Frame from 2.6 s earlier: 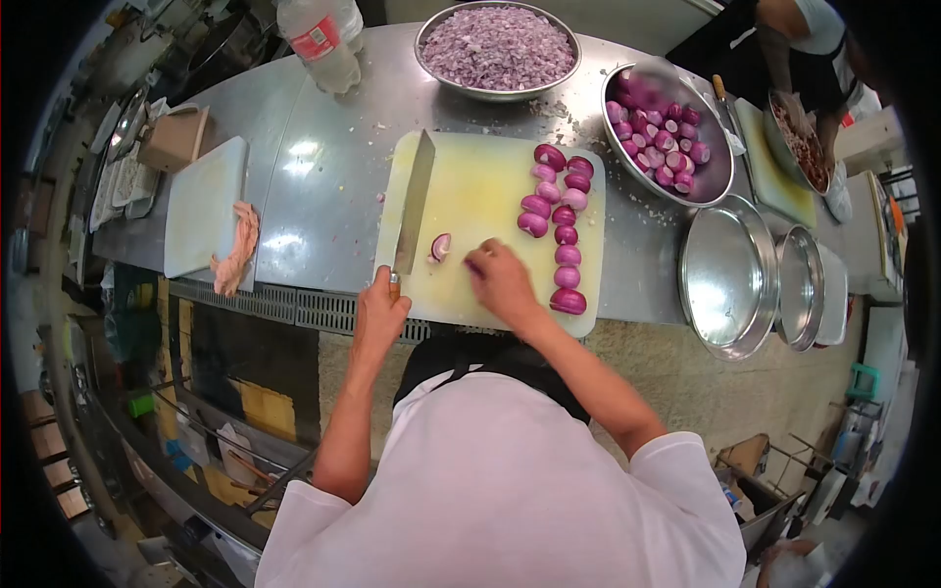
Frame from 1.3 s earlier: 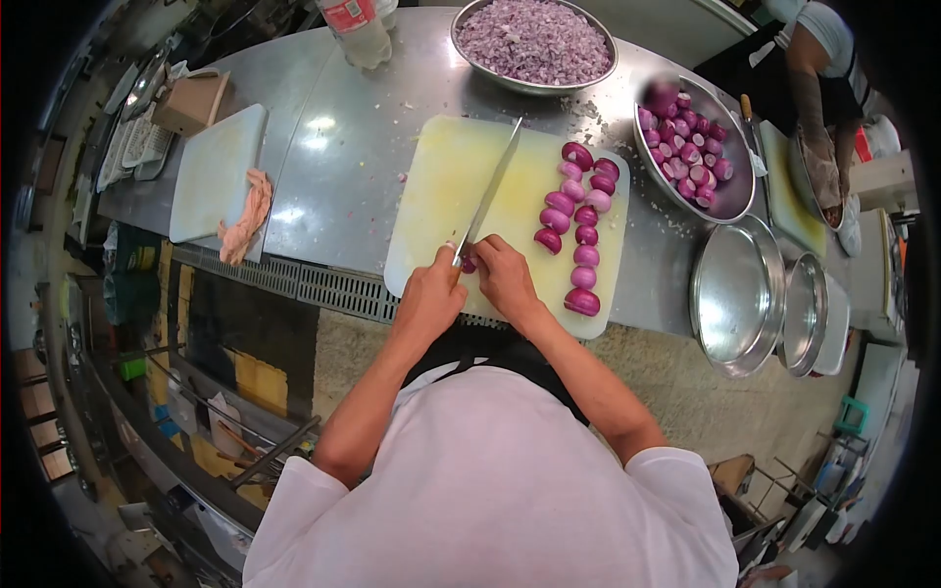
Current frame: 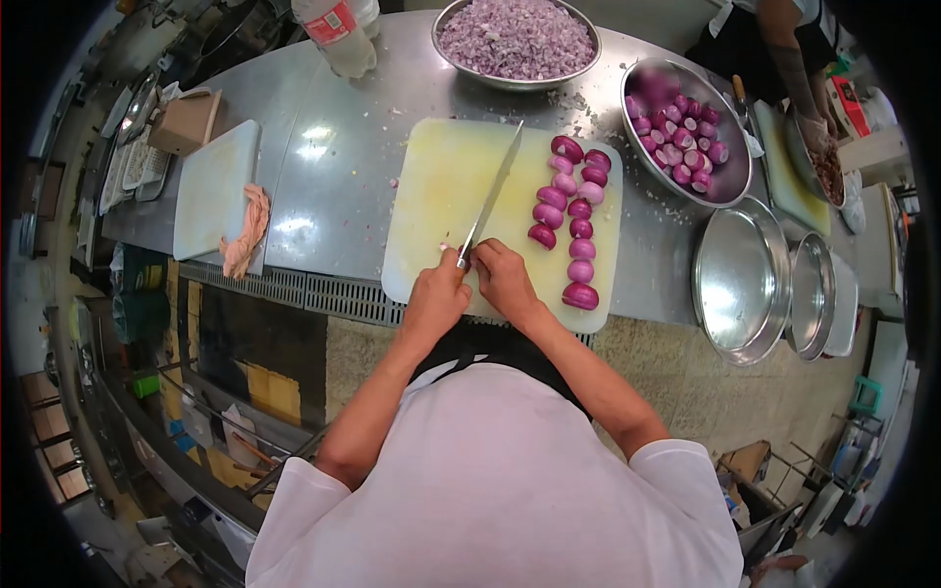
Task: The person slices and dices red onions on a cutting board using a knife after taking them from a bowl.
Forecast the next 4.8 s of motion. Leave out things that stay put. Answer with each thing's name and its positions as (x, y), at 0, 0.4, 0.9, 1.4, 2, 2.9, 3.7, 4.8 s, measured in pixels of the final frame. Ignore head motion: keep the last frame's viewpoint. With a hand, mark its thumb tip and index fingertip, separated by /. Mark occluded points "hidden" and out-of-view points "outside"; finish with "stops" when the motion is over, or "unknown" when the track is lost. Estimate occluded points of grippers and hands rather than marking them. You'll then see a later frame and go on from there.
large kitchen knife: (493, 194) (431, 191) (431, 189) (434, 188) (465, 218) (459, 208) (487, 193) (497, 198)
red onion half: (472, 259) (471, 265) (545, 252) stops
dark red onion half: hidden hidden hidden (693, 150) (480, 243) (466, 264) (470, 261) (480, 259)
left hand: (461, 285)/(454, 267) (420, 282)/(412, 273) (418, 282)/(410, 268) (422, 280)/(412, 263) (429, 317)/(419, 298) (432, 300)/(422, 285) (460, 285)/(449, 266) (462, 285)/(457, 267)
right hand: (480, 262)/(476, 257) (471, 283)/(465, 272) (638, 184)/(634, 173) (670, 148)/(685, 138) (494, 243)/(494, 237) (473, 267)/(466, 254) (479, 263)/(478, 261) (485, 264)/(483, 261)

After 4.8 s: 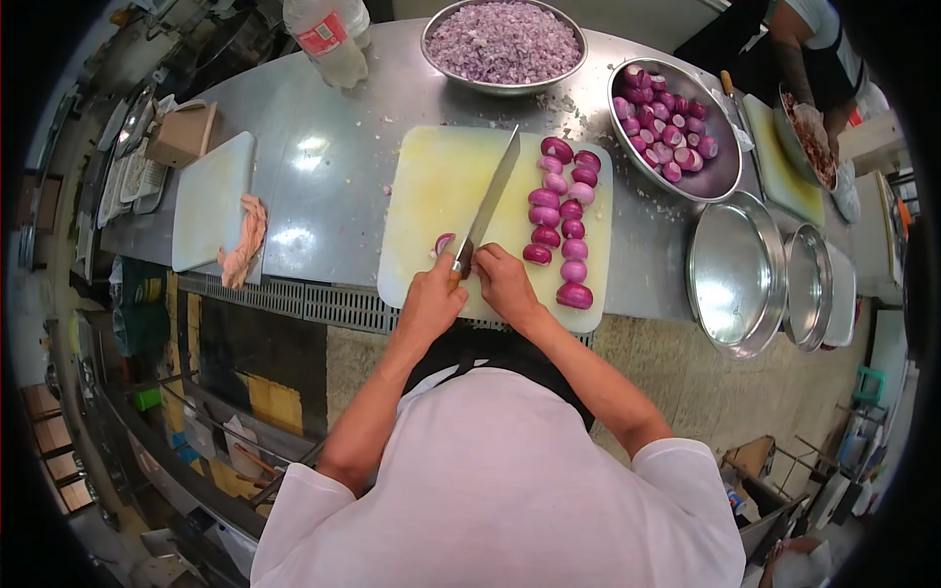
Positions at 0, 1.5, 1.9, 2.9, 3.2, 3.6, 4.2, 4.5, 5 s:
large kitchen knife: (488, 201) (460, 225) (473, 217) (472, 204) (408, 214) (414, 225) (437, 220) (441, 217) (450, 216)
dark red onion half: (473, 262) (537, 271) stops
light purple onion half: (444, 244) (450, 277) (457, 276) (458, 273) (450, 252) (439, 243) (444, 239) stops
left hand: (456, 288)/(450, 271) (432, 320)/(422, 302) (445, 311)/(434, 293) (444, 296)/(434, 282) (405, 287)/(394, 283) (404, 284)/(402, 300) (421, 283)/(419, 295) (423, 281)/(418, 293) (432, 279)/(426, 289)
right hand: (478, 267)/(477, 263) (466, 276)/(462, 269) (470, 273)/(468, 271) (475, 277)/(474, 272) (458, 256)/(455, 248) (460, 241)/(451, 238) (462, 244)/(454, 238) (464, 245)/(457, 240) (464, 247)/(460, 244)

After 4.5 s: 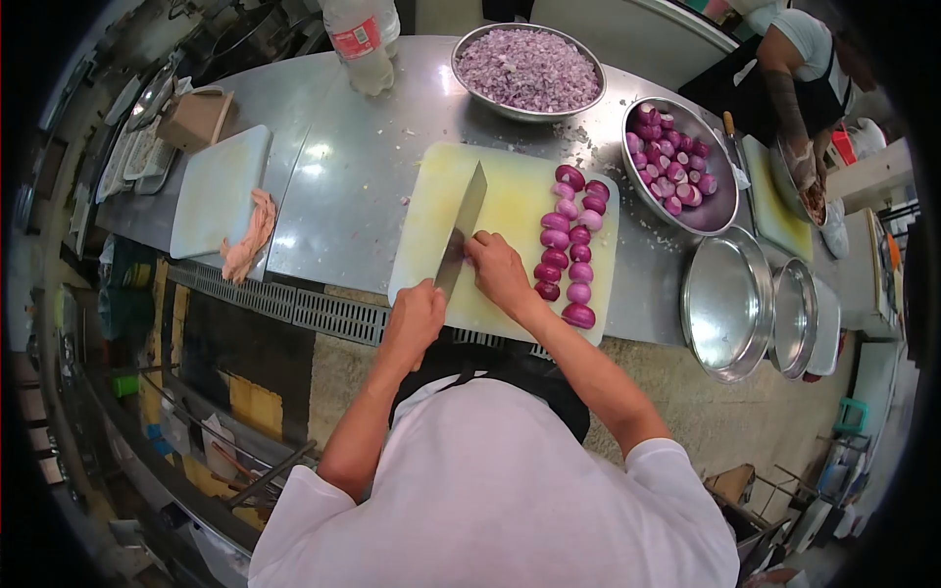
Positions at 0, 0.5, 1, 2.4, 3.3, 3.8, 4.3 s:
large kitchen knife: (462, 231) (470, 231) (469, 232) (493, 233) (483, 221) (470, 221) (478, 222)
light purple onion half: (469, 251) (477, 252) (481, 254) (489, 256) (485, 258) (481, 254) (479, 253)
left hand: (439, 290)/(432, 302) (449, 289)/(440, 299) (446, 292)/(440, 304) (458, 293)/(450, 299) (455, 283)/(448, 291) stops

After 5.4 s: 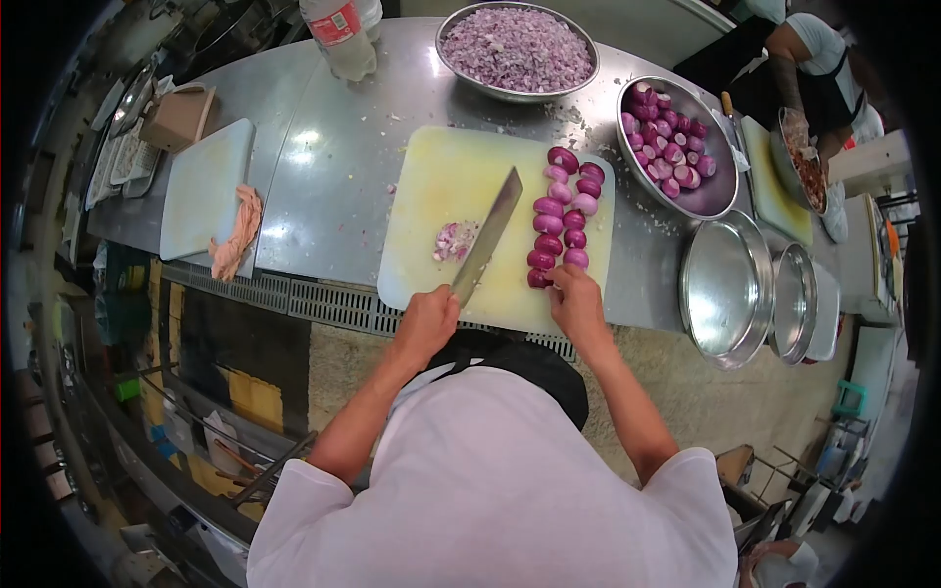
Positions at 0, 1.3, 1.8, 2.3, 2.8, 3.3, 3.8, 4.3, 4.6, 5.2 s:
large kitchen knife: (487, 238) (451, 220) (460, 214) (461, 217) (467, 213) (471, 216) (486, 217) (488, 226) (487, 225) (474, 215)
dark red onion half: (540, 278) (465, 242) (467, 242) (469, 241) stops
left hand: (453, 293)/(445, 307) (431, 283)/(427, 296) (444, 271)/(437, 282) (442, 280)/(435, 298) (444, 275)/(437, 283) (441, 282)/(435, 276) (448, 288)/(445, 272) (451, 302)/(445, 292) (452, 300)/(446, 293) (441, 287)/(437, 277)
right hand: (553, 288)/(549, 277) (480, 249)/(469, 240) (478, 249)/(471, 241) (479, 247)/(474, 239) (483, 248)/(477, 243) stops

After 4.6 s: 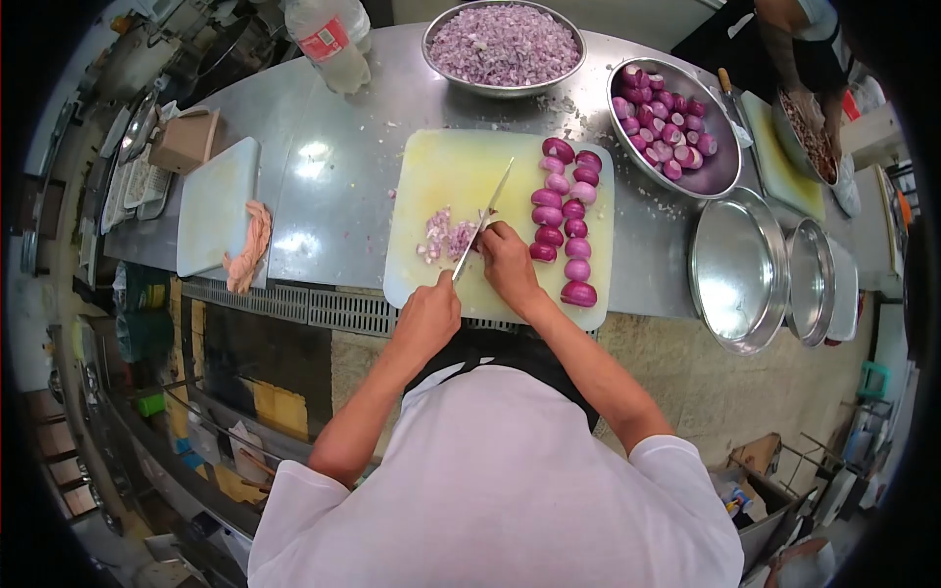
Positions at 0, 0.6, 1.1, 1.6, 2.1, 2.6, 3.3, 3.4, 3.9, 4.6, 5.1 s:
large kitchen knife: (482, 220) (469, 212) (475, 208) (482, 201) (477, 205) (472, 201) (476, 197) (477, 194) (475, 198) (485, 197) (491, 197)
left hand: (452, 296)/(447, 290) (441, 284)/(438, 275) (448, 277)/(443, 271) (452, 269)/(448, 268) (453, 272)/(448, 268) (449, 271)/(445, 270) (461, 266)/(457, 265) (460, 263)/(456, 262) (460, 267)/(455, 268) (470, 260)/(465, 264) (475, 262)/(471, 261)
right hand: (487, 246)/(485, 242) (486, 245)/(481, 238) (488, 241)/(482, 238) (488, 242)/(483, 239) (484, 240)/(478, 237) (489, 241)/(480, 236) (489, 246)/(483, 241) (489, 245)/(484, 240) (492, 249)/(487, 244) (496, 249)/(492, 246) (506, 246)/(506, 245)

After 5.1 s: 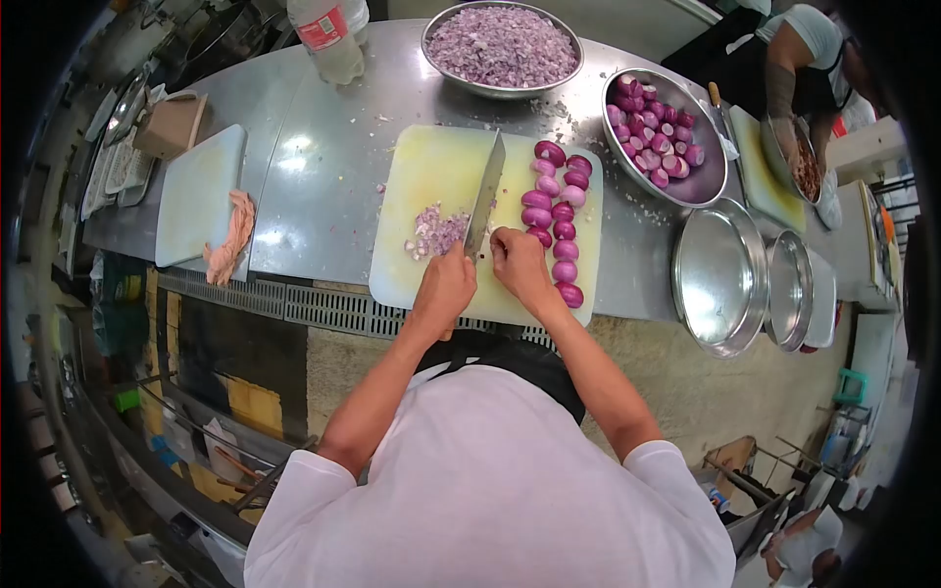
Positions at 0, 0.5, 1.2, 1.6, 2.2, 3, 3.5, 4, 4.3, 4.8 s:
large kitchen knife: (484, 196) (476, 204) (446, 273) (443, 268) (433, 237) (432, 229) (453, 213) (459, 220) (459, 222) (451, 217)
dark red onion half: (453, 232) (453, 232) (446, 233) (439, 220) (441, 215) (435, 212) (444, 210) stops
light purple onion half: (431, 234) (431, 234) (431, 234) (430, 223) (435, 215) (430, 213) (438, 211) stops
honing steel rod: hidden hidden hidden hidden hidden hidden hidden (734, 147) (729, 146) (760, 171)
left hand: (466, 260)/(460, 259) (452, 264)/(445, 263) (385, 310)/(387, 301) (376, 298)/(376, 293) (369, 267)/(372, 262) (372, 268)/(370, 264) (398, 262)/(401, 256) (407, 279)/(414, 256) (411, 282)/(417, 258) (406, 268)/(413, 250)
right hand: (497, 245)/(496, 245) (517, 253)/(514, 248) (556, 283)/(555, 276) (518, 348)/(522, 352) (479, 375)/(489, 364) (513, 380)/(516, 369) (745, 204)/(739, 202) (740, 176)/(744, 173) (737, 175)/(740, 174) (770, 203)/(766, 211)

